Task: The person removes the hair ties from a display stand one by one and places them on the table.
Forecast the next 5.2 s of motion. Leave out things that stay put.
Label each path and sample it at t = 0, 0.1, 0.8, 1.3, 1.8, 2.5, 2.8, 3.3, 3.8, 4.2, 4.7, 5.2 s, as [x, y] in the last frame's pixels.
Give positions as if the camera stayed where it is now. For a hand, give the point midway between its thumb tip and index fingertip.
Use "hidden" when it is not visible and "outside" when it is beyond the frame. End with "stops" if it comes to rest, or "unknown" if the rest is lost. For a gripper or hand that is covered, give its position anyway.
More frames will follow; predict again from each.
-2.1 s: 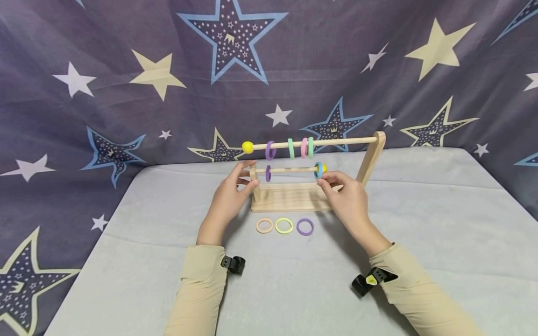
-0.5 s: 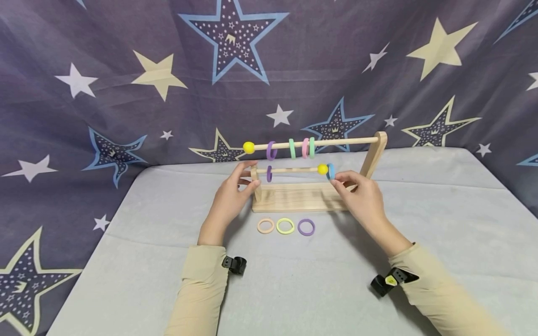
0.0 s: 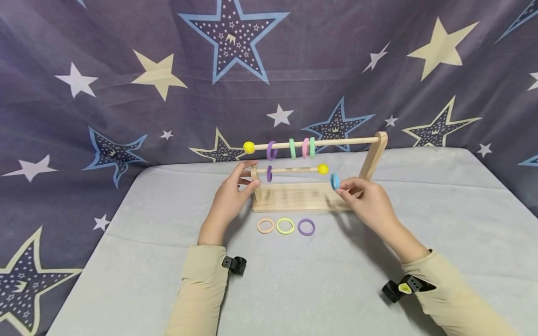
blue hair tie: [335, 181] [334, 185] [329, 199] [327, 209] [327, 217] [326, 220] stops
right hand: [332, 189] [332, 192] [330, 204] [329, 212] [330, 218] [328, 224] [328, 226] [328, 226] [327, 221] [317, 215] [300, 204] [280, 196]

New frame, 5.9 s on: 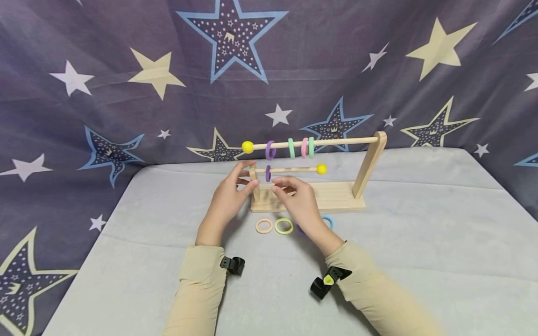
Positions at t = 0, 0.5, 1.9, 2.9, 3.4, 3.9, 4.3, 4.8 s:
purple hair tie: [268, 174] [268, 173] [280, 174] [302, 172] [311, 172] [319, 172] [321, 171] [327, 170]
right hand: [267, 185] [262, 180] [276, 183] [298, 182] [306, 180] [314, 179] [317, 179] [320, 178]

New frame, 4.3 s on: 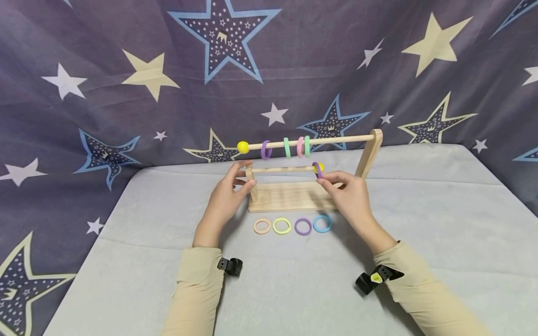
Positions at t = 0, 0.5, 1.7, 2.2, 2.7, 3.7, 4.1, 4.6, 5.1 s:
purple hair tie: [318, 170] [324, 169] [333, 198] [337, 204] [339, 211] [343, 217] stops
right hand: [314, 178] [317, 177] [335, 203] [338, 211] [340, 216] [344, 223] [343, 224] [342, 222] [342, 215]

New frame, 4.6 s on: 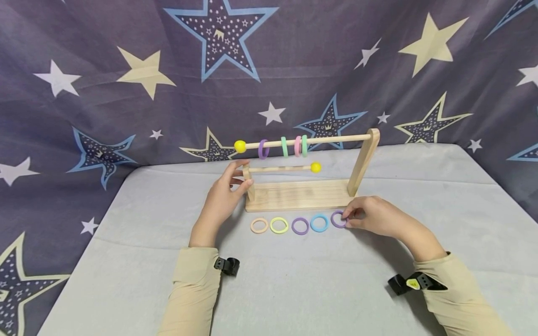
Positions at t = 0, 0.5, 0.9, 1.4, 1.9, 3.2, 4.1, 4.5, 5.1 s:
right hand: [339, 222] [339, 214] [345, 201] [354, 185] [362, 175] [356, 162] [350, 165] stops

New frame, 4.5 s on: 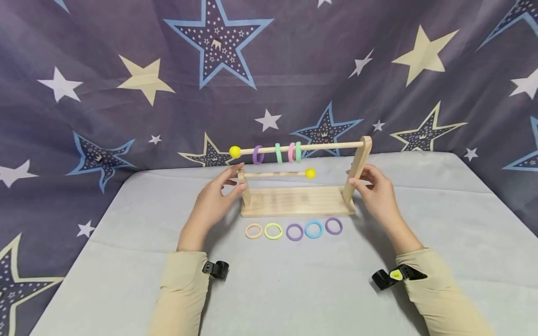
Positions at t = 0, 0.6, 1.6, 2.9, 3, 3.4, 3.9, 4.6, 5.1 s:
purple hair tie: [258, 155] [258, 155] [257, 153] [243, 153] [242, 153] [238, 151] [232, 150] [227, 148] [221, 144]
left hand: [240, 173] [237, 169] [252, 158] [236, 159] [235, 159] [232, 157] [229, 157] [223, 156] [217, 153]

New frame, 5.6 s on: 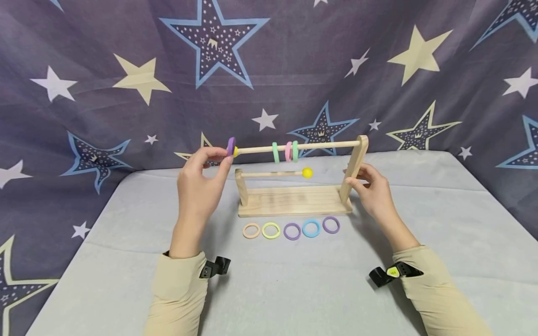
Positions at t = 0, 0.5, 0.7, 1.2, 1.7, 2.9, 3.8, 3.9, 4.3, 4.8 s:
purple hair tie: [231, 146] [254, 155] [261, 158] [284, 168] [304, 185] [334, 224] [342, 246] [343, 246] [342, 246] [338, 244]
left hand: [224, 156] [244, 163] [250, 165] [272, 176] [292, 191] [321, 228] [329, 248] [330, 250] [330, 250] [328, 245]

